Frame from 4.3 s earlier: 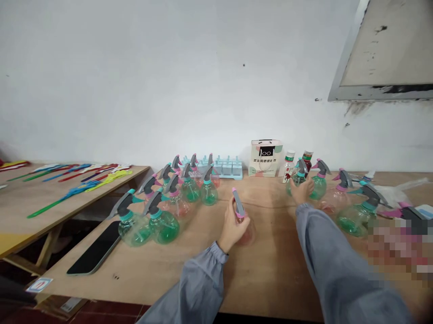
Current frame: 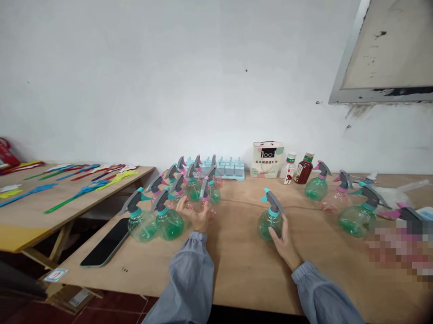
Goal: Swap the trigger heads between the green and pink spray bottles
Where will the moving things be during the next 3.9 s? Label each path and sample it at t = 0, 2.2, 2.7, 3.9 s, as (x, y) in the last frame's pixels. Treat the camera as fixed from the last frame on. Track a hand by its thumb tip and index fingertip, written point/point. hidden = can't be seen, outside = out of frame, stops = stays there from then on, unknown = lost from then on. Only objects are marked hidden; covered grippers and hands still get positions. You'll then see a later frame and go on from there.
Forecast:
green spray bottle with teal collar: (271, 221) (238, 234) stops
pink spray bottle with pink collar: (395, 236) hidden (274, 213) (274, 215)
left hand: (207, 199)/(188, 196) (238, 210)/(242, 202) (236, 211)/(238, 210) (239, 213)/(240, 209)

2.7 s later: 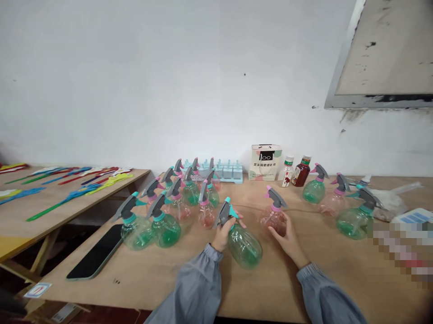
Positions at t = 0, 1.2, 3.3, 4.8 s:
green spray bottle with teal collar: (241, 239) (243, 240) (193, 232) (193, 232)
pink spray bottle with pink collar: (275, 217) (275, 219) hidden (257, 238)
green spray bottle with teal collar: (356, 218) (356, 218) (356, 218) (287, 214)

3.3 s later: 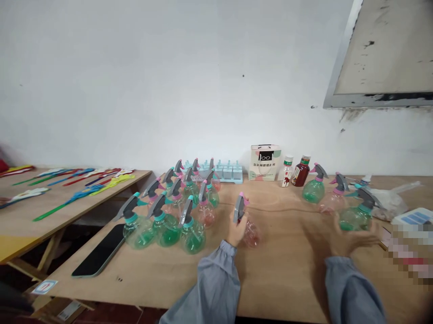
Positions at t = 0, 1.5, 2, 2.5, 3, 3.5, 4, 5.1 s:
pink spray bottle with pink collar: hidden (253, 237) (250, 234) (247, 230) (239, 218) (239, 197) (229, 178) (230, 177)
green spray bottle with teal collar: (356, 215) (283, 213) (282, 213) (282, 214) (282, 214) (282, 214) (282, 212) (242, 221)

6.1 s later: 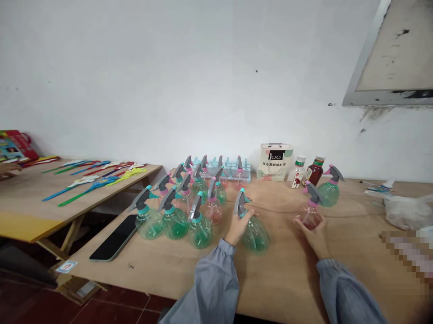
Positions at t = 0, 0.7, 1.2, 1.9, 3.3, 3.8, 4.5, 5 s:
green spray bottle with teal collar: (252, 228) (255, 230) (255, 229) (254, 229) (241, 190) stops
pink spray bottle with pink collar: (334, 208) (304, 214) (304, 214) (304, 214) (302, 215) (287, 217) (256, 217) (255, 217)
green spray bottle with pink collar: (328, 190) (328, 190) (328, 190) (328, 190) (328, 190) (328, 190) (328, 190) (320, 195)
left hand: (256, 209)/(247, 193) (255, 211)/(251, 205) (254, 210)/(250, 207) (256, 212)/(251, 205) (246, 196)/(235, 185) (267, 214)/(253, 194) (261, 222)/(249, 197) (261, 220)/(255, 201)

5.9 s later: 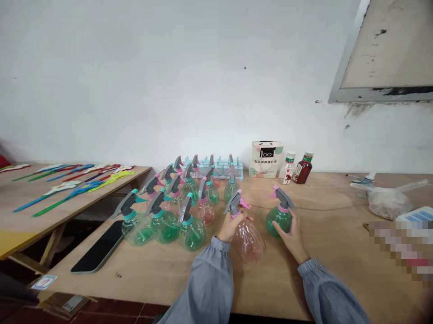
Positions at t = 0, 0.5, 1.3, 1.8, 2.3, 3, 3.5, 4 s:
pink spray bottle with pink collar: (246, 232) (248, 231) (244, 227) (233, 209) (236, 210) stops
green spray bottle with pink collar: (279, 217) (279, 217) (279, 218) (278, 221) (276, 223) (271, 227) (265, 233) (266, 232)
left hand: (249, 212)/(247, 208) (251, 213)/(247, 212) (248, 210)/(245, 206) (238, 207)/(230, 197) (246, 219)/(234, 205) (248, 223)/(236, 205) stops

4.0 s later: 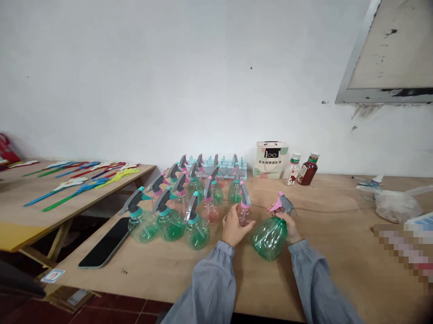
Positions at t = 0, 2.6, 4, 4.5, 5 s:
green spray bottle with teal collar: (235, 189) (235, 189) (241, 191) (241, 201) (242, 201)
pink spray bottle with pink collar: (243, 211) (245, 211) (266, 236) (264, 242) (262, 241)
green spray bottle with pink collar: (272, 232) (323, 188) stops
left hand: (252, 223)/(240, 204) (253, 224)/(242, 205) (244, 200)/(234, 187) (243, 212)/(233, 195) (245, 212)/(235, 195)
right hand: (275, 211)/(271, 207) (318, 191)/(339, 192) (267, 216)/(258, 206) (264, 224)/(255, 212) (263, 223)/(256, 213)

